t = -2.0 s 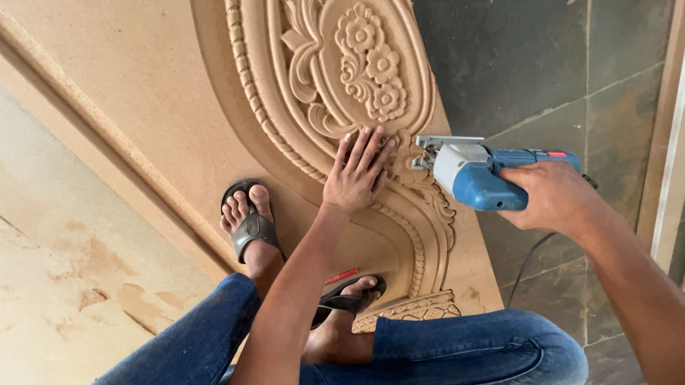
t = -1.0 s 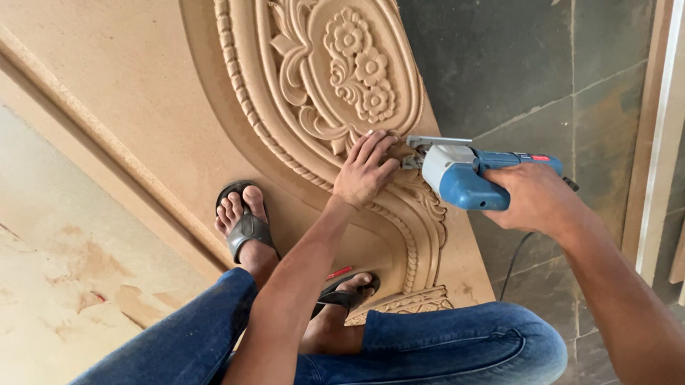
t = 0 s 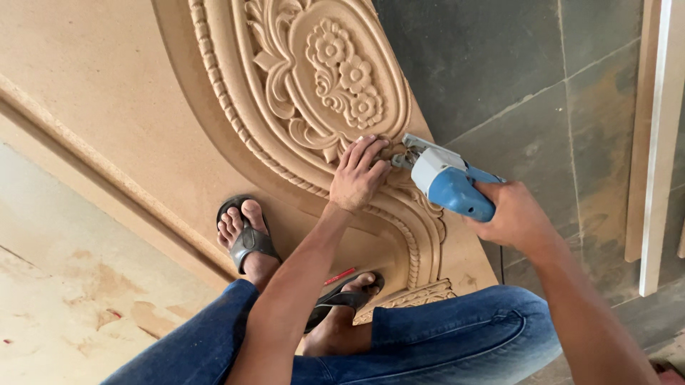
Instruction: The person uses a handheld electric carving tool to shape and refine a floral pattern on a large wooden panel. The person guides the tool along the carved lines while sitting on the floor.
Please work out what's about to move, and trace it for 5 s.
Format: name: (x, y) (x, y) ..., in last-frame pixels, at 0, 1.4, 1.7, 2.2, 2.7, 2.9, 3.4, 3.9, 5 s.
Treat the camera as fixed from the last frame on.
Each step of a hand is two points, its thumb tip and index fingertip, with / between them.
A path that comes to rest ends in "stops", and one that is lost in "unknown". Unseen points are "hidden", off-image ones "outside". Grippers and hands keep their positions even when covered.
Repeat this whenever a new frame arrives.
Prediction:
blue and grey electric jigsaw: (447, 182) (441, 181) (438, 180) (435, 181) (435, 179) (436, 179) (435, 177) (435, 175) (435, 171)
left hand: (386, 169)/(385, 166) (384, 161)/(387, 149) (383, 161)/(386, 145) (382, 160)/(387, 138) (381, 160)/(387, 136) stops
right hand: (466, 212)/(472, 196) (448, 217)/(456, 201) (445, 218)/(455, 197) (438, 217)/(443, 211) (435, 216)/(440, 208) (436, 216)/(441, 207) (433, 215)/(441, 208) (436, 211)/(444, 203) (440, 207)/(449, 191)

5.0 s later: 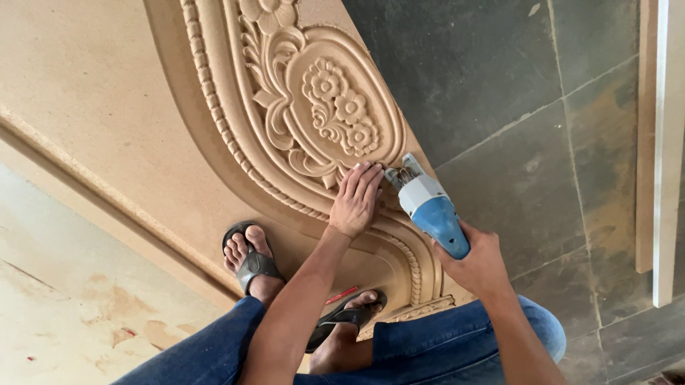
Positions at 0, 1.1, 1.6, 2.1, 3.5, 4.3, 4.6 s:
blue and grey electric jigsaw: (430, 205) (436, 196) (440, 191) (441, 181) (441, 179) (446, 173) (448, 169)
right hand: (436, 241)/(444, 224) (454, 231)/(458, 212) (461, 225)/(467, 208) (465, 213)/(468, 194) (467, 210)/(466, 188) (472, 202)/(469, 180) (474, 198)/(467, 173)

